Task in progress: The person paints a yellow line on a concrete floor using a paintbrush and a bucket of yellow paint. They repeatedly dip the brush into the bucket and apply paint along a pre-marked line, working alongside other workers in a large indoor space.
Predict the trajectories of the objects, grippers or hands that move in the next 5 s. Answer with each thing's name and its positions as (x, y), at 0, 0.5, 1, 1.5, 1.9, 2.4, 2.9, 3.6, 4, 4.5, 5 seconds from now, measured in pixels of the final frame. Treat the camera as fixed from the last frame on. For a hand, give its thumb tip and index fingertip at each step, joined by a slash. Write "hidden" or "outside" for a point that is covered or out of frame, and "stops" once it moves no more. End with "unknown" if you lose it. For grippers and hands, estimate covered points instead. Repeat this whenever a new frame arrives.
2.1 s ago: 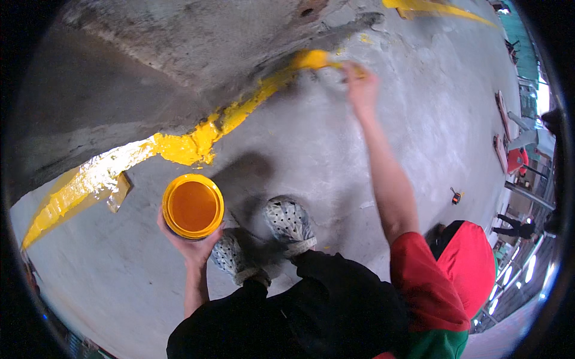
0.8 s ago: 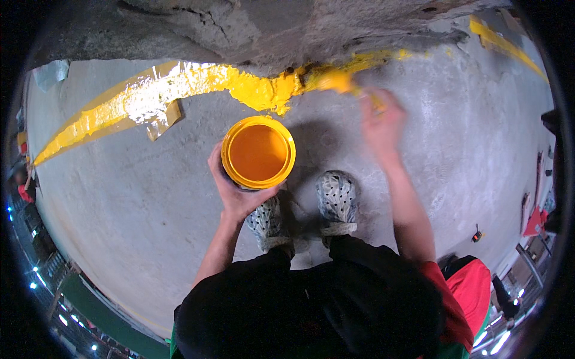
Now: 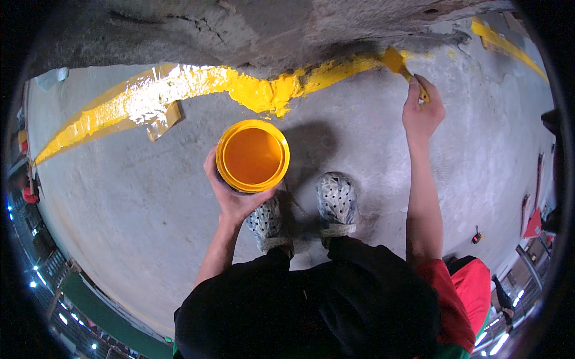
yellow paint bucket: (252, 157) (257, 154) (259, 154) (275, 160) (260, 145) (249, 153) (234, 154) (231, 156) (224, 154) stops
yellow paintbrush: (406, 74) (417, 78) (464, 78) (288, 163) (349, 85) (348, 80) (417, 62) (393, 63) (299, 117) (334, 82) (316, 103)
left hand: (275, 184)/(217, 148) (279, 185)/(222, 145) (280, 187)/(224, 144) (286, 187)/(243, 146) (278, 169)/(226, 138) (270, 179)/(211, 149) (263, 181)/(199, 152) (258, 182)/(196, 153) (254, 178)/(192, 154) unknown
right hand: (405, 79)/(407, 72) (423, 89)/(426, 85) (477, 93)/(474, 89) (292, 167)/(286, 157) (374, 89)/(369, 85) (363, 80)/(366, 75) (418, 65)/(419, 59) (401, 65)/(401, 59) (316, 119)/(315, 112) (338, 94)/(339, 84) (344, 104)/(343, 97)

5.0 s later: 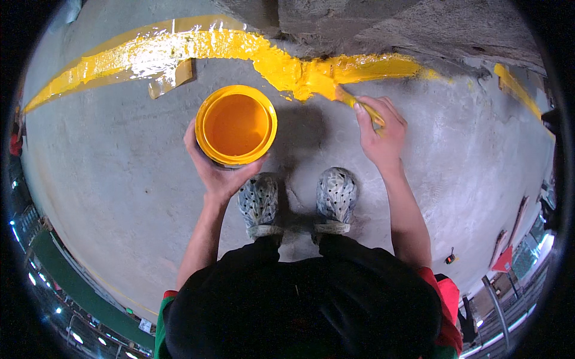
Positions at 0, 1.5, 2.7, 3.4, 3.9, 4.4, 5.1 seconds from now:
yellow paint bucket: (235, 126) (200, 129) (245, 124) (334, 111) (377, 115) (367, 121) (406, 115)
yellow paintbrush: (345, 96) (286, 76) (396, 87) (442, 76) (479, 87) (461, 84) (443, 120)
left hand: (263, 158)/(198, 120) (236, 153)/(166, 131) (267, 162)/(204, 110) (348, 160)/(299, 86) (379, 153)/(351, 87) (373, 154)/(345, 100) (394, 146)/(400, 89)
right hand: (373, 104)/(374, 97) (291, 83)/(291, 75) (404, 87)/(404, 85) (439, 89)/(440, 80) (478, 91)/(479, 85) (469, 89)/(469, 86) (443, 123)/(441, 114)

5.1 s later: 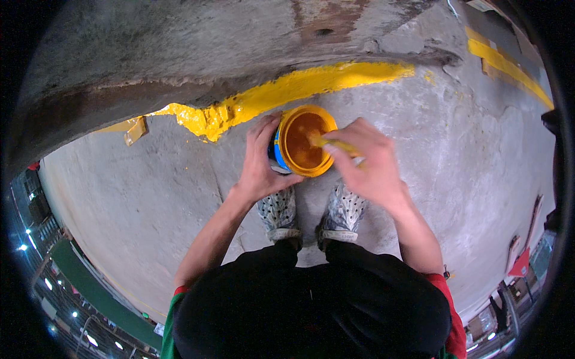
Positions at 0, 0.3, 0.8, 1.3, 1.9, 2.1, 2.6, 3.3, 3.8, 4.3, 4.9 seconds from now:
yellow paint bucket: (304, 141) (298, 118) (278, 123) (256, 133) (278, 149) (275, 157) (310, 141) (337, 135) (275, 159) (220, 205) (200, 213)
yellow paintbrush: (331, 144) (374, 100) (423, 77) (375, 93) (398, 75) (368, 80) (412, 76) (446, 83) (368, 77) (380, 76) (246, 116)
left hand: (302, 174)/(277, 119) (304, 151)/(268, 98) (294, 157)/(240, 107) (274, 169)/(216, 120) (307, 185)/(230, 144) (308, 195)/(218, 157) (335, 178)/(266, 135) (356, 174)/(298, 116) (306, 187)/(232, 168) (256, 214)/(190, 224) (235, 223)/(174, 228)
right hand: (331, 148)/(329, 136) (411, 105)/(401, 100) (424, 90)/(428, 82) (393, 97)/(391, 93) (395, 101)/(393, 81) (375, 93)/(375, 82) (409, 98)/(408, 83) (454, 91)/(453, 84) (367, 101)/(367, 80) (390, 83)/(389, 73) (248, 120)/(251, 109)

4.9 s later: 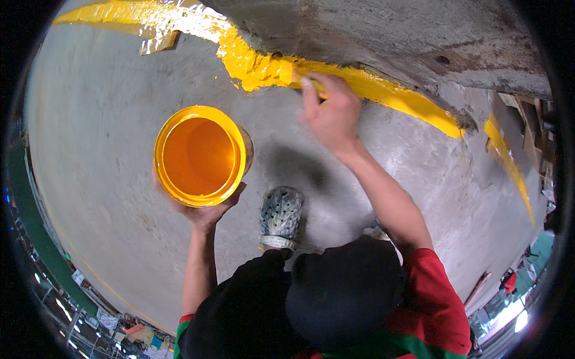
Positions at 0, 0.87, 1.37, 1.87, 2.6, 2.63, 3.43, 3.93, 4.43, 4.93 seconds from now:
yellow paint bucket: (202, 156) (226, 143) (221, 141) (222, 151) (202, 165) (202, 165) (195, 165) (195, 167) (189, 170) (184, 168)
yellow paintbrush: (305, 81) (370, 96) (396, 100) (460, 137) (315, 83) (304, 78) (261, 69) (222, 65) (217, 47) (230, 71)
left hand: (237, 185)/(161, 161) (253, 177)/(184, 139) (244, 169)/(180, 139) (252, 185)/(185, 144) (236, 191)/(166, 168) (236, 190)/(166, 168) (231, 187)/(159, 169) (231, 189)/(160, 171) (227, 190)/(155, 177) (224, 189)/(152, 177)
right hand: (307, 85)/(312, 78) (382, 104)/(384, 97) (388, 122)/(391, 108) (452, 137)/(454, 132) (311, 88)/(312, 77) (308, 92)/(306, 80) (275, 94)/(272, 91) (241, 89)/(240, 85) (225, 57)/(228, 53) (241, 65)/(234, 64)

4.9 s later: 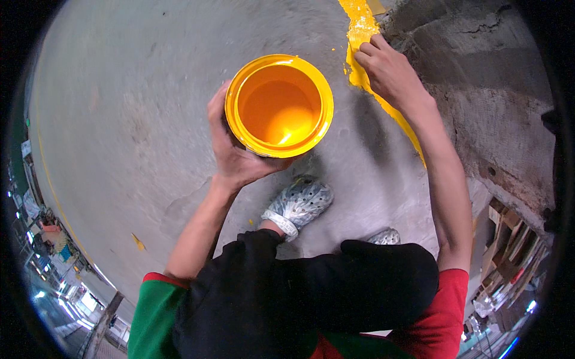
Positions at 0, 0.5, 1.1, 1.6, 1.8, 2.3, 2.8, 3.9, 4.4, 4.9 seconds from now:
yellow paint bucket: (279, 106) (274, 102) (239, 100) (236, 112) (233, 114) (233, 117) (236, 118) (239, 122) stops
yellow paintbrush: (354, 56) (365, 60) (382, 27) (370, 30) (365, 42) (371, 43) (371, 52) (372, 75) stops
left hand: (298, 154)/(235, 87) (293, 153)/(227, 85) (254, 128)/(205, 87) (251, 140)/(206, 104) (249, 141)/(205, 105) (246, 143)/(205, 110) (244, 144)/(205, 113) (241, 147)/(208, 118) (240, 147)/(210, 118) (238, 147)/(212, 120)
right hand: (368, 61)/(362, 54) (385, 66)/(380, 57) (389, 40)/(390, 35) (376, 41)/(377, 33) (372, 45)/(373, 37) (378, 52)/(378, 44) (381, 71)/(382, 61) (383, 93)/(380, 82) (387, 84)/(386, 74) (394, 84)/(393, 74)

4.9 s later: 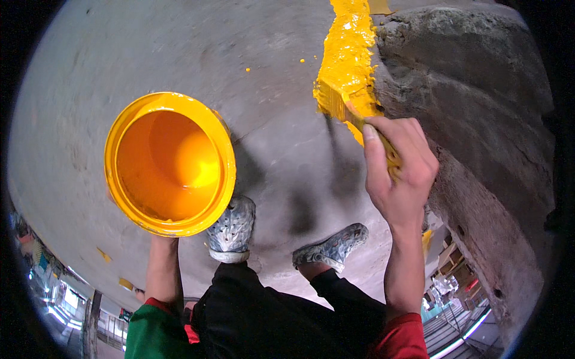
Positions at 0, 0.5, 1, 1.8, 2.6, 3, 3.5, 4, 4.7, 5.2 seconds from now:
yellow paint bucket: (170, 164) (163, 166) (163, 168) (157, 160) (126, 145) (134, 145) (149, 139) (152, 140) stops
yellow paintbrush: (354, 115) (371, 121) (382, 118) (389, 152) (371, 154) (383, 158) (398, 179) (374, 150) (388, 167) (367, 159)
left hand: (177, 190)/(140, 169) (173, 189)/(141, 167) (172, 190)/(144, 169) (168, 188)/(145, 168) (126, 194)/(108, 175) (132, 187)/(115, 168) (154, 190)/(145, 173) (154, 187)/(146, 173) (165, 192)/(158, 177) (165, 192)/(159, 175)
right hand: (379, 134)/(381, 121) (390, 137)/(391, 125) (392, 147)/(392, 129) (397, 181)/(401, 169) (381, 188)/(387, 180) (396, 182)/(398, 177) (399, 188)/(405, 182) (374, 172)/(380, 165) (390, 184)/(396, 179) (371, 186)/(374, 179)

